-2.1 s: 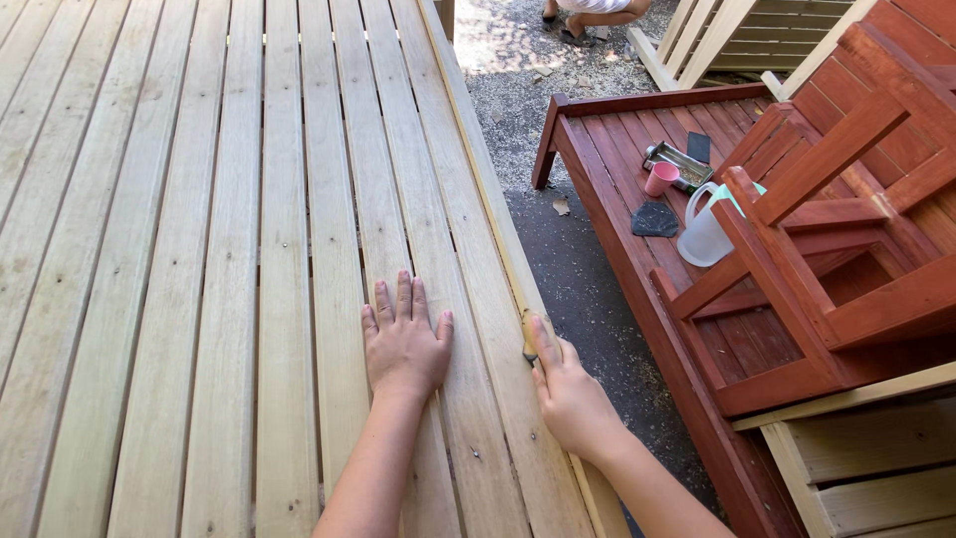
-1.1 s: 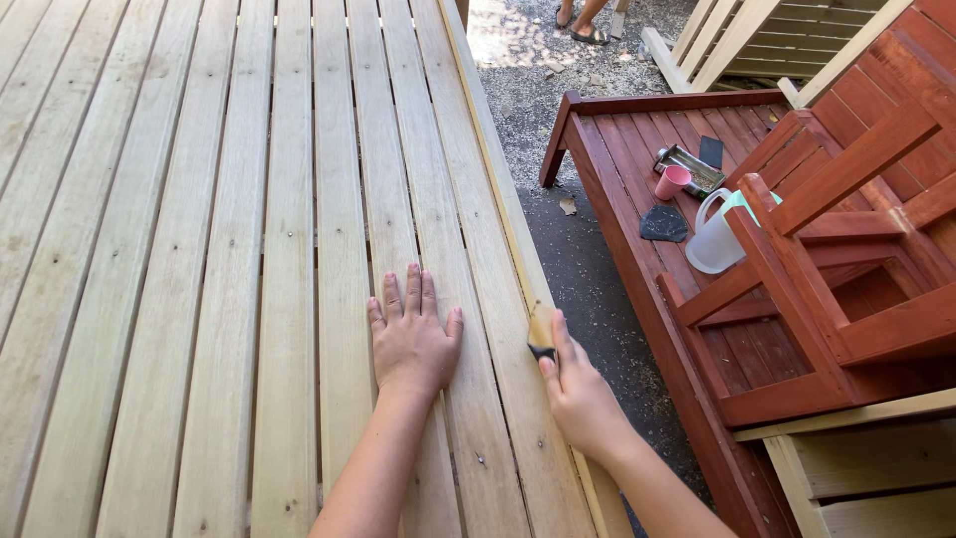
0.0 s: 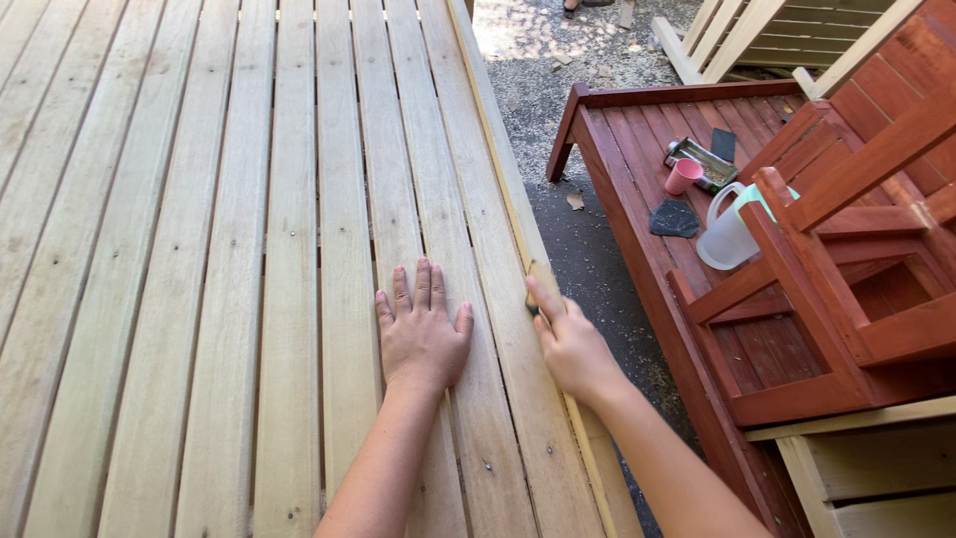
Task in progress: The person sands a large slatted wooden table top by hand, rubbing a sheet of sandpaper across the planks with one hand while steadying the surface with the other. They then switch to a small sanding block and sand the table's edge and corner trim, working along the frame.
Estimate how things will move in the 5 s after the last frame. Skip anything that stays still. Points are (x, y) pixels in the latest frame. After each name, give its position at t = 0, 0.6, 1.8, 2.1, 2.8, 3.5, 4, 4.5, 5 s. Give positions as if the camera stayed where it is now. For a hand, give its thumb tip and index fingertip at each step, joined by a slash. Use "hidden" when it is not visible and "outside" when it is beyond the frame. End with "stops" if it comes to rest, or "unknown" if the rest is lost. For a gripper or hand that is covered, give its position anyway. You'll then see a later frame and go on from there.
small folded piece of sandpaper: (533, 293) (494, 160) (503, 197) (500, 190) (579, 446) (561, 351) (558, 347) (614, 522) (552, 329)
torn tan 3M sandpaper sheet: hidden hidden hidden hidden outside outside (164, 522) outside outside
left hand: (465, 306)/(432, 265) (476, 287)/(441, 246) (488, 328)/(450, 283) (483, 318)/(449, 275) (504, 398)/(472, 351) (456, 482)/(441, 481) (108, 484)/(53, 478) (472, 455)/(448, 405) (476, 464)/(451, 411)
right hand: (541, 318)/(531, 277) (494, 175)/(493, 142) (506, 217)/(506, 172) (504, 211)/(505, 169) (582, 485)/(583, 417) (547, 368)/(559, 331) (559, 382)/(554, 335) outside/(602, 499) (541, 358)/(544, 311)

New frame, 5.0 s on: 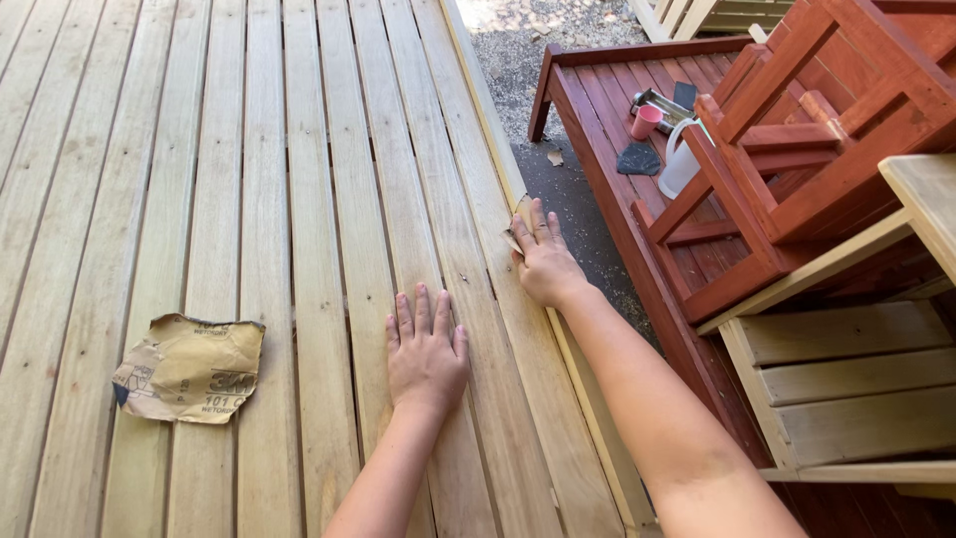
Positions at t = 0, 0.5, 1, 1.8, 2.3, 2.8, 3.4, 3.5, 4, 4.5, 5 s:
small folded piece of sandpaper: (520, 227) (560, 337) (548, 310) (533, 284) (533, 269) (553, 328) (507, 201) (513, 204) (557, 327) (514, 217) (549, 320)
left hand: (459, 329)/(438, 292) (463, 331)/(442, 291) (461, 318)/(437, 279) (455, 306)/(429, 269) (466, 315)/(436, 276) (466, 306)/(436, 268) (468, 301)/(435, 263) (467, 300)/(435, 263) (468, 301)/(437, 264) (466, 290)/(432, 254) (467, 293)/(434, 256)
right hand: (511, 251)/(513, 214) (559, 379)/(551, 329) (543, 344)/(544, 295) (529, 317)/(529, 274) (528, 300)/(531, 254) (551, 371)/(561, 315) (503, 226)/(508, 185) (509, 237)/(511, 204) (557, 367)/(553, 321) (513, 252)/(512, 217) (552, 355)/(547, 310)

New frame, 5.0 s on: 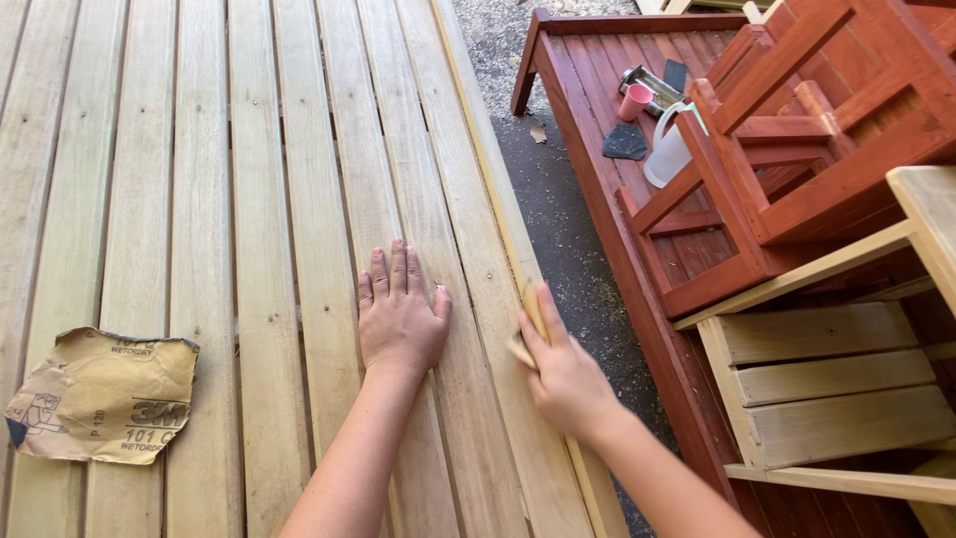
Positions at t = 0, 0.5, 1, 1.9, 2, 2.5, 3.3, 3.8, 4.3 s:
small folded piece of sandpaper: (527, 323) (498, 220) (519, 297) (535, 333) (518, 281) (544, 375) (540, 320) (558, 371) (557, 362)
left hand: (440, 290)/(404, 248) (438, 274)/(400, 235) (450, 304)/(419, 259) (465, 354)/(433, 307) (466, 352)/(433, 304) (469, 356)/(434, 307) (469, 354)/(433, 303) (472, 349)/(438, 299) (463, 345)/(431, 296)
right hand: (529, 361)/(525, 311) (492, 255)/(494, 218) (516, 335)/(518, 292) (528, 374)/(527, 325) (511, 316)/(514, 276) (550, 425)/(540, 363) (523, 361)/(527, 313) (549, 422)/(538, 374) (547, 415)/(531, 373)

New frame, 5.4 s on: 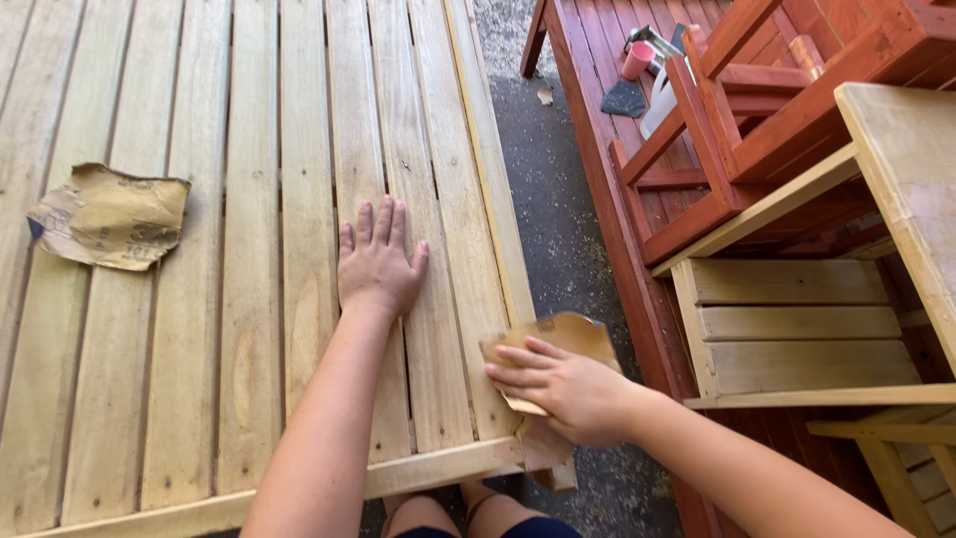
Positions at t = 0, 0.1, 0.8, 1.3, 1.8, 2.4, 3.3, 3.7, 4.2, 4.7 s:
small folded piece of sandpaper: (556, 356) (552, 353) (534, 327) (542, 356) (506, 290) (495, 253) (493, 275) (471, 104) (517, 309) (462, 81)
left hand: (421, 244)/(396, 202) (419, 242)/(394, 201) (422, 257)/(399, 216) (428, 265)/(403, 221) (428, 266)/(404, 222) (433, 275)/(406, 231) (438, 233)/(407, 188) (438, 227)/(403, 183) (441, 212)/(407, 171) (443, 183)/(414, 147)
right hand: (540, 419)/(503, 387) (543, 418)/(506, 389) (523, 392)/(491, 363) (517, 390)/(488, 347) (507, 335)/(500, 279) (481, 280)/(488, 229) (483, 296)/(498, 239) (453, 122)/(473, 78) (493, 332)/(500, 271) (446, 95)/(463, 54)

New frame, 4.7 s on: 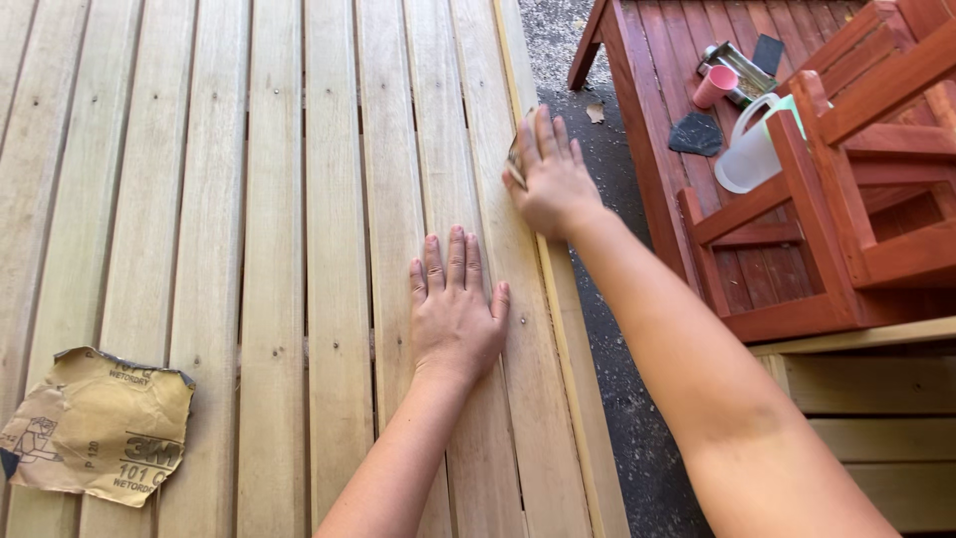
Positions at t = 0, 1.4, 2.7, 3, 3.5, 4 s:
small folded piece of sandpaper: (523, 149) (594, 458) (519, 140) (531, 269) (528, 286) (544, 264)
left hand: (500, 284)/(465, 235) (471, 334)/(441, 286) (494, 216)/(469, 176) (494, 275)/(479, 238) (507, 310)/(481, 265) (525, 308)/(495, 263)
right hand: (504, 168)/(526, 115) (581, 493)/(581, 418) (502, 179)/(509, 134) (519, 294)/(528, 240) (523, 285)/(478, 274) (535, 262)/(505, 236)

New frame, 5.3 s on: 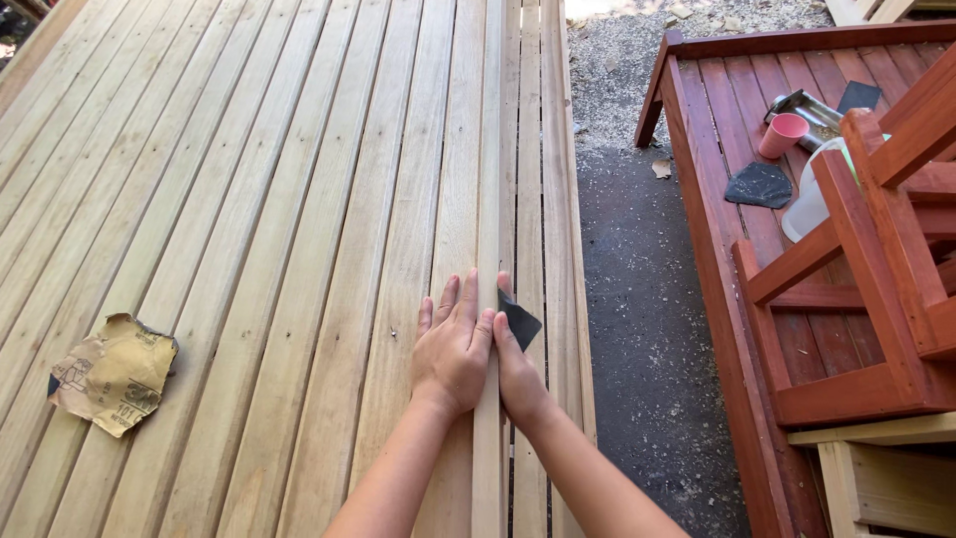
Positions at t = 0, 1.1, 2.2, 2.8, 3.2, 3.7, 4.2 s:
small folded piece of sandpaper: (517, 320) (530, 311) (498, 297) (503, 278) (507, 254) (511, 184) (514, 181)
left hand: (489, 312)/(469, 271) (502, 307)/(476, 264) (463, 308)/(447, 278) (483, 294)/(450, 260) (488, 272)/(456, 239) (486, 251)/(461, 223) (482, 240)/(463, 213)
right hand: (503, 314)/(496, 276) (518, 303)/(509, 268) (479, 291)/(479, 254) (493, 269)/(463, 273) (497, 245)/(462, 253) (500, 172)/(467, 187) (501, 165)/(468, 173)

